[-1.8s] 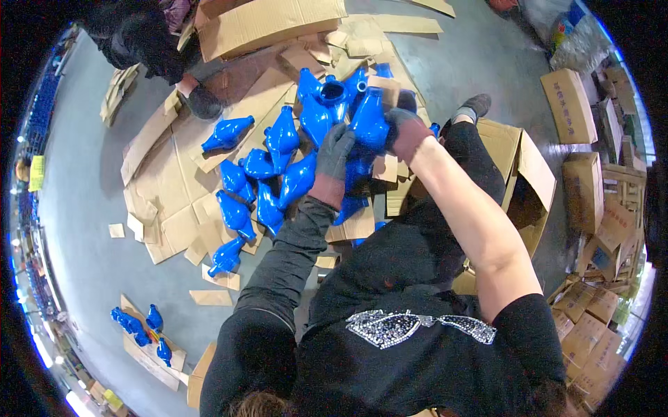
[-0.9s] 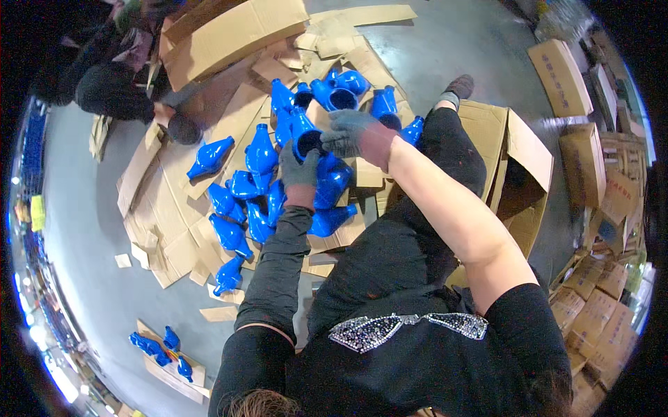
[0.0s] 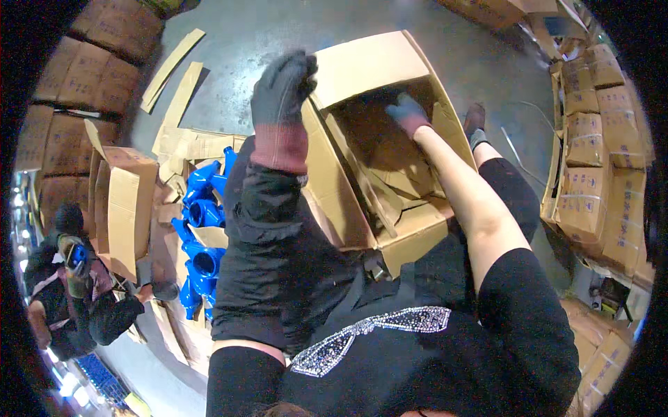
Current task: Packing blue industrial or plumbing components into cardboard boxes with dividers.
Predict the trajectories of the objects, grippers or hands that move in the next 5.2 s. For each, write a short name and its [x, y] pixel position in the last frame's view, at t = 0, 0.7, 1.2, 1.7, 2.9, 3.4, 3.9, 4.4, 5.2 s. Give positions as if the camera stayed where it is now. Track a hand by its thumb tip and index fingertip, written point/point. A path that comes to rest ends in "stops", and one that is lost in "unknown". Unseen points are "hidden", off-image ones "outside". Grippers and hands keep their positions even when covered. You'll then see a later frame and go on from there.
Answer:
blue valve housing: hidden hidden [398, 125] [381, 146] [358, 139] [345, 114] [272, 122] [208, 245] [208, 255]
blue valve housing: hidden hidden hidden hidden hidden hidden [407, 134] [375, 176] [371, 190]
left hand: [293, 62]/[299, 51] [319, 90]/[328, 77] [363, 106]/[375, 102] [355, 108]/[386, 115] [358, 149]/[380, 146] [347, 125]/[364, 122] [253, 145]/[270, 129] [219, 251]/[217, 244] [235, 269]/[232, 263]
right hand: [387, 103]/[396, 94] [373, 139]/[377, 139] [405, 169]/[393, 104] [387, 179]/[384, 126] [378, 102]/[376, 97] [384, 106]/[380, 108] [410, 135]/[400, 136] [415, 178]/[399, 175] [403, 187]/[390, 191]

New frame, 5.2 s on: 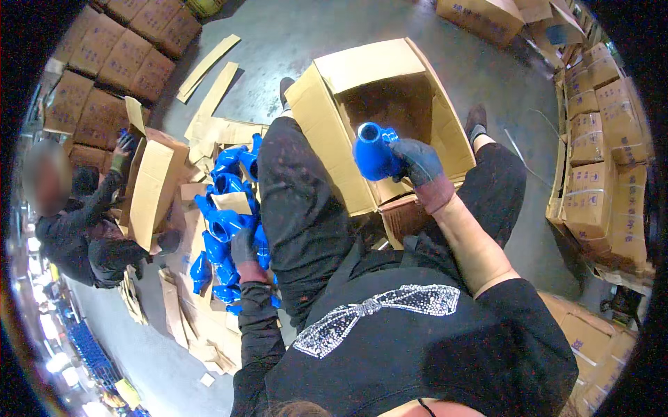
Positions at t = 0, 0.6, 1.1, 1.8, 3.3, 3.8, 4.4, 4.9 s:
blue valve housing: [376, 152] [372, 172] [333, 192] [223, 259] [227, 257] [227, 257] hidden hidden
open cardboard box with loose scraps: [381, 130] [381, 130] [381, 130] [381, 130] [398, 93] [213, 23] [186, 98] [186, 98]
left hand: [251, 234]/[249, 229] [378, 191]/[359, 154] [318, 204]/[324, 171] [217, 262]/[225, 249] [232, 272]/[220, 262] [218, 270]/[212, 265] [213, 225]/[205, 213] [347, 157]/[352, 138]
right hand: [400, 145]/[391, 153] [392, 204]/[382, 170] [407, 155]/[386, 156] [420, 139]/[401, 136] [481, 119]/[482, 120] [285, 13]/[290, 8] [480, 110]/[472, 99] [515, 202]/[511, 189]

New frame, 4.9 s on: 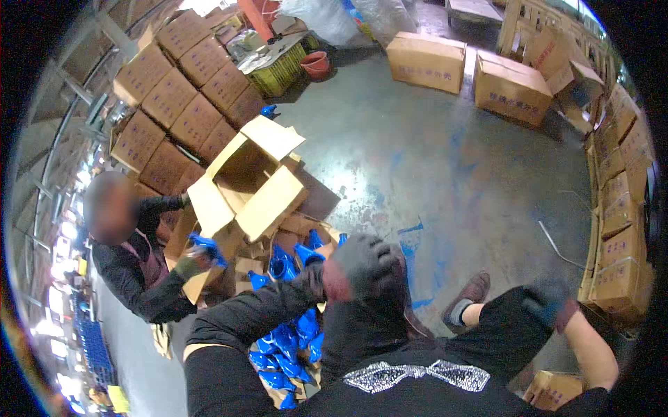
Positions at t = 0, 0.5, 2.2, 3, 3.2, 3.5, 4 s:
left hand: [382, 275]/[388, 259] [385, 233]/[389, 224] [335, 162]/[338, 161] [292, 123]/[299, 128] [267, 132]/[272, 137] [255, 134]/[262, 140] [307, 89]/[313, 106]
right hand: [527, 304]/[527, 291] [536, 278]/[531, 269] [467, 107]/[463, 114] [389, 65]/[387, 72] [364, 58]/[363, 65] [300, 68]/[296, 77] [284, 107]/[282, 112]

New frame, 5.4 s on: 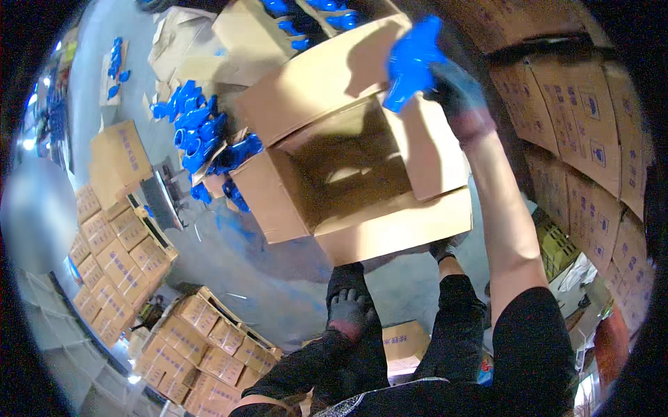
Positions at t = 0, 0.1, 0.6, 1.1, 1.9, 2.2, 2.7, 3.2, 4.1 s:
blue valve housing: [413, 63] [356, 54] [297, 78] [290, 115] [290, 115] hidden hidden hidden hidden
cardboard box full of blue housings: [336, 360] [336, 360] [336, 360] [336, 360] [336, 360] [336, 360] [325, 364] stops
left hand: [369, 311]/[361, 298] [366, 310]/[358, 299] [348, 306]/[344, 297] [327, 317]/[328, 305] [327, 324]/[331, 312] [333, 334]/[338, 324] [344, 363]/[347, 358] [350, 368]/[353, 362] [352, 376]/[355, 376]
right hand: [434, 71]/[423, 62] [368, 67]/[371, 59] [343, 89]/[333, 72] [332, 288]/[337, 279] [324, 347]/[325, 342] [301, 347]/[302, 343] [330, 363]/[334, 362] [333, 372]/[333, 368] [307, 355]/[306, 347]

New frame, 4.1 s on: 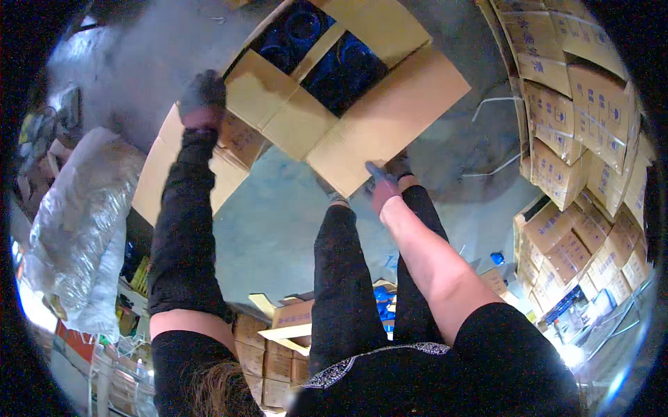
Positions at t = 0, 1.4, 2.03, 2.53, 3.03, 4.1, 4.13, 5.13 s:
cardboard box full of blue housings: [329, 78] [357, 156] [401, 217] [426, 238] [416, 237] stops
left hand: [218, 82]/[210, 76] [346, 251]/[339, 249] [400, 294]/[396, 292] [422, 316]/[418, 307] [361, 337]/[360, 334] [301, 305]/[299, 295] [294, 301]/[291, 292] [188, 186]/[174, 182]
right hand: [359, 164]/[363, 163] [433, 215]/[432, 210] [457, 266]/[459, 260] [466, 271]/[472, 265] [410, 304]/[410, 297] [353, 234]/[357, 219] [344, 221]/[347, 204] [203, 127]/[182, 132]

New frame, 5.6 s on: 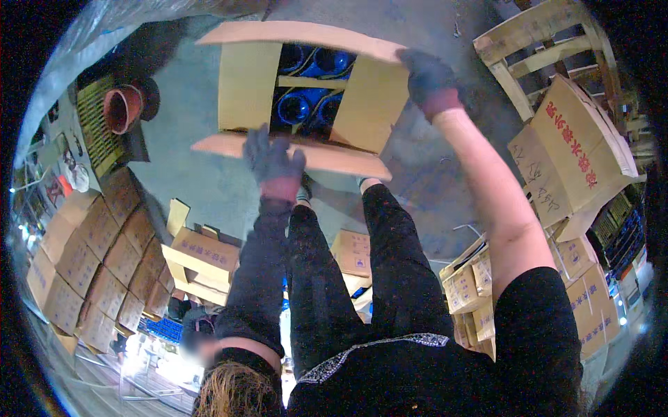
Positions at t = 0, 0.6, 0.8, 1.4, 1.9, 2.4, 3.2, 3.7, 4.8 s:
cardboard box full of blue housings: [308, 94] [305, 94] [313, 89] [301, 110] [310, 160] [300, 212] [301, 251] [295, 261] [293, 265]
left hand: [300, 149]/[282, 140] [335, 179]/[330, 175] [356, 174]/[357, 173] [255, 192]/[254, 189] [260, 215]/[252, 211] [262, 257]/[259, 255] [271, 286]/[266, 284] [255, 285]/[252, 280] [325, 326]/[326, 322]
right hand: [408, 71]/[400, 51] [405, 43]/[409, 33] [415, 53]/[415, 44] [383, 171]/[384, 165] [355, 231]/[356, 226] [338, 261]/[341, 257] [331, 293]/[334, 289] [328, 299]/[331, 296] [314, 295]/[312, 285]

